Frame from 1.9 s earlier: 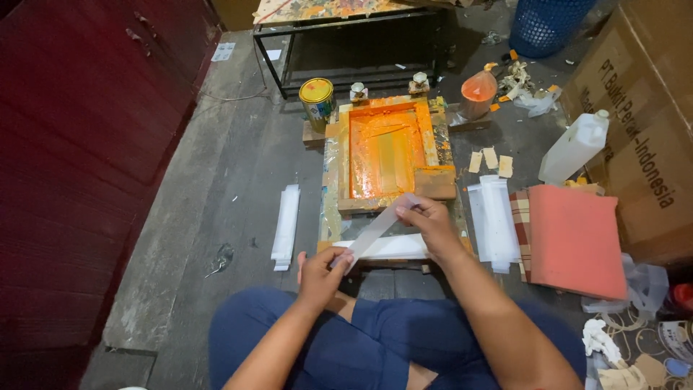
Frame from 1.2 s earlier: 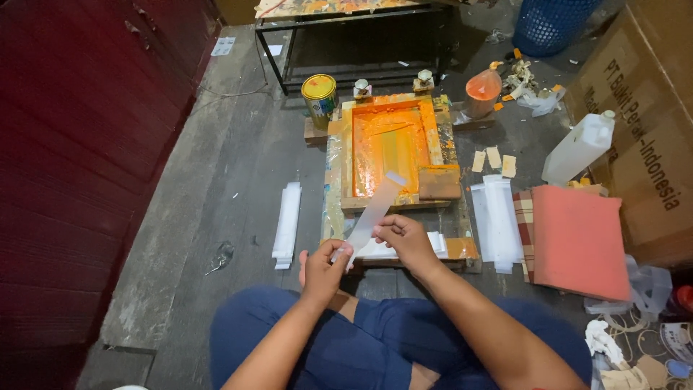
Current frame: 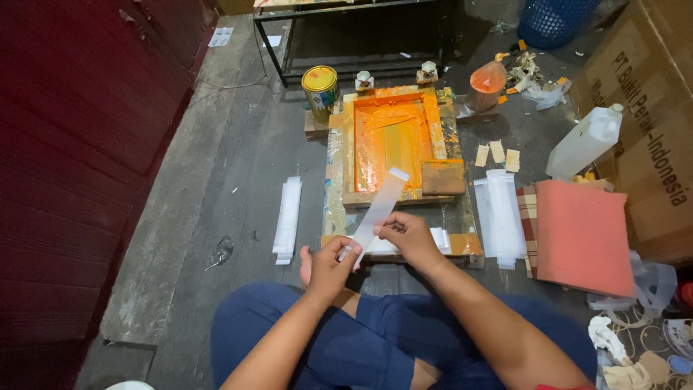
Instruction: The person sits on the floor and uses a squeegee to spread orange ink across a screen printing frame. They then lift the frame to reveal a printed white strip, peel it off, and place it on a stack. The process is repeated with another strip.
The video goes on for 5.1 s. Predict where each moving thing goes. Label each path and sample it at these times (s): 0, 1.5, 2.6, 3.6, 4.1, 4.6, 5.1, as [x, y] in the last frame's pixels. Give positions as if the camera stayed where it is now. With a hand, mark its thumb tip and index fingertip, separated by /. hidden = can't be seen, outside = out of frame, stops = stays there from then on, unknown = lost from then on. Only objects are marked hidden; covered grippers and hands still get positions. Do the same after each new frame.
translucent white strip: [376, 214] [383, 216] [388, 219] [396, 227] [389, 218] stops
left hand: [361, 246]/[361, 246] [361, 250]/[362, 249] [365, 253]/[362, 251] [372, 264]/[370, 256] [365, 257]/[364, 242] stops
right hand: [374, 230]/[375, 228] [369, 235]/[371, 234] [412, 198]/[410, 204] [410, 197]/[401, 192] [421, 190]/[410, 200] [412, 199]/[410, 200] [404, 206]/[403, 202]

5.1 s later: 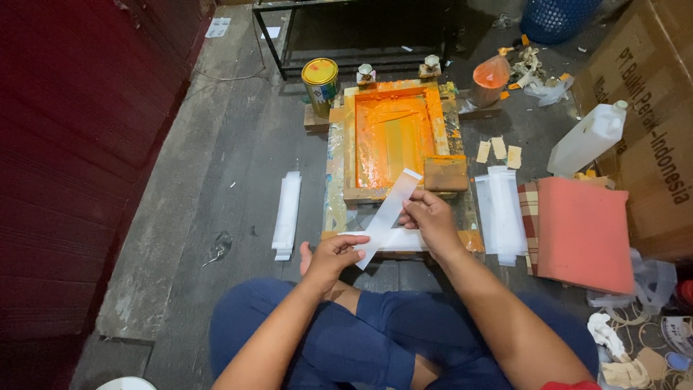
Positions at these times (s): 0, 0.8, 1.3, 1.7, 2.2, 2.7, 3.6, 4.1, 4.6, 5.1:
translucent white strip: [387, 217] [378, 211] [367, 217] [373, 216] [384, 215] [388, 219] [380, 219] [382, 223] [382, 223] [381, 214]
wooden screen printing frame with orange ink: [395, 140] [395, 140] [395, 140] [395, 140] [395, 140] [395, 140] [395, 140] [395, 140] [394, 139] [393, 117]
wooden squeegee: [446, 173] [446, 173] [446, 173] [446, 173] [446, 173] [446, 173] [446, 173] [446, 173] [443, 168] [450, 123]
left hand: [365, 255]/[364, 238] [364, 250]/[360, 227] [358, 247]/[353, 229] [365, 250]/[359, 227] [365, 255]/[364, 237] [365, 256]/[366, 241] [358, 246]/[363, 231] [353, 246]/[365, 232] [348, 247]/[360, 235] [360, 239]/[366, 226]
right hand: [405, 202]/[403, 198] [379, 230]/[377, 218] [368, 246]/[367, 224] [378, 238]/[375, 218] [396, 217]/[398, 197] [413, 203]/[416, 190] [415, 198]/[417, 192] [422, 201]/[421, 174] [418, 199]/[422, 174] [422, 160]/[428, 133]

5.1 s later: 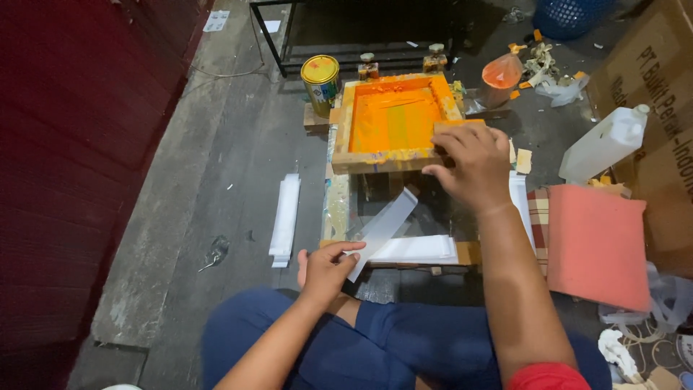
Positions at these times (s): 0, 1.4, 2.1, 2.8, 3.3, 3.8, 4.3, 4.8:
translucent white strip: [382, 229] [397, 173] hidden hidden hidden hidden hidden hidden
wooden screen printing frame with orange ink: [397, 122] [396, 103] [398, 141] [390, 144] stops
wooden squeegee: [459, 132] [465, 98] [451, 174] [439, 178] [398, 112] [386, 139] [382, 186] [386, 129]
left hand: [359, 255]/[367, 241] [400, 191]/[390, 175] [350, 211]/[340, 196] [346, 199]/[339, 189] [340, 196]/[336, 186] stops
right hand: [428, 168]/[434, 140] [427, 138]/[438, 116] [423, 205]/[425, 167] [433, 204]/[431, 178] [402, 116]/[392, 108] [380, 142]/[379, 140] [383, 189]/[377, 184] [383, 138]/[380, 127]

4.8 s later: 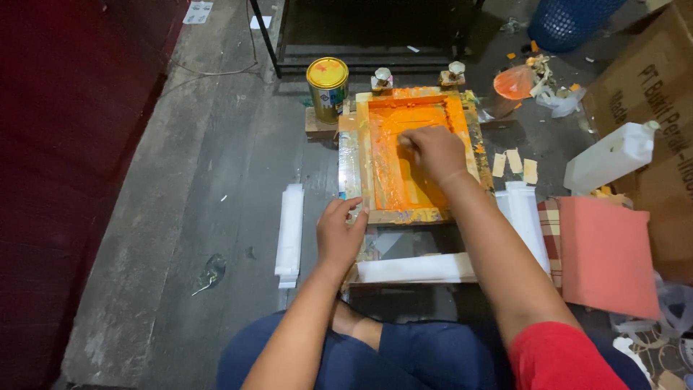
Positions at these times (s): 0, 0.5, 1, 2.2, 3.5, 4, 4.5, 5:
wooden squeegee: [420, 142] [420, 170] [423, 170] [428, 188] [423, 176] [418, 148] [439, 210] [478, 193]
right hand: [407, 149]/[402, 138] [408, 171]/[405, 164] [423, 172]/[413, 165] [422, 190]/[414, 188] [419, 178]/[408, 170] [403, 156]/[401, 147] [432, 207]/[421, 200] [471, 211]/[464, 192]

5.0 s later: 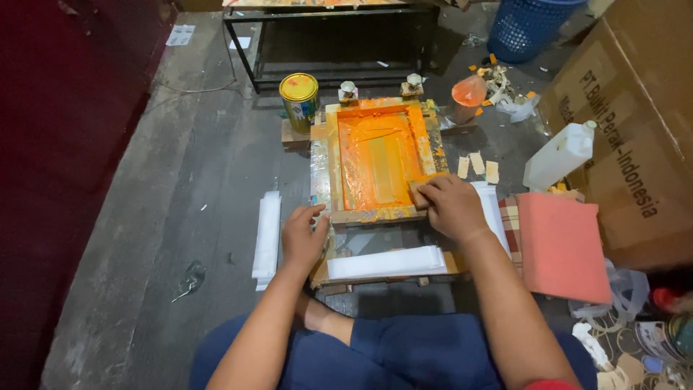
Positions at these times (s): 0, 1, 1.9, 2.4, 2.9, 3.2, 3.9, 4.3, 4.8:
translucent white strip: hidden hidden [385, 193] [373, 193] [366, 209] [369, 236] [380, 252] [381, 236] [378, 237]
wooden screen printing frame with orange ink: [380, 160] [383, 160] [391, 130] [393, 132] [395, 137] [390, 150] [407, 165] stops
wooden squeegee: [430, 191] [438, 192] [451, 138] [451, 141] [450, 152] [445, 172] [460, 202] stops
left hand: [326, 217]/[324, 208] [308, 240]/[315, 221] [398, 206]/[368, 199] [363, 217]/[347, 208] [364, 233]/[356, 220] [374, 266]/[369, 250] [393, 275]/[385, 257] [371, 244]/[346, 230] [376, 257]/[373, 250]
right hand: [428, 209]/[421, 192] [423, 219]/[423, 192] [429, 170]/[435, 139] [428, 174]/[435, 143] [426, 183]/[430, 153] [424, 202]/[419, 167] [395, 252]/[378, 203] [381, 217]/[371, 215] [392, 203]/[388, 197]

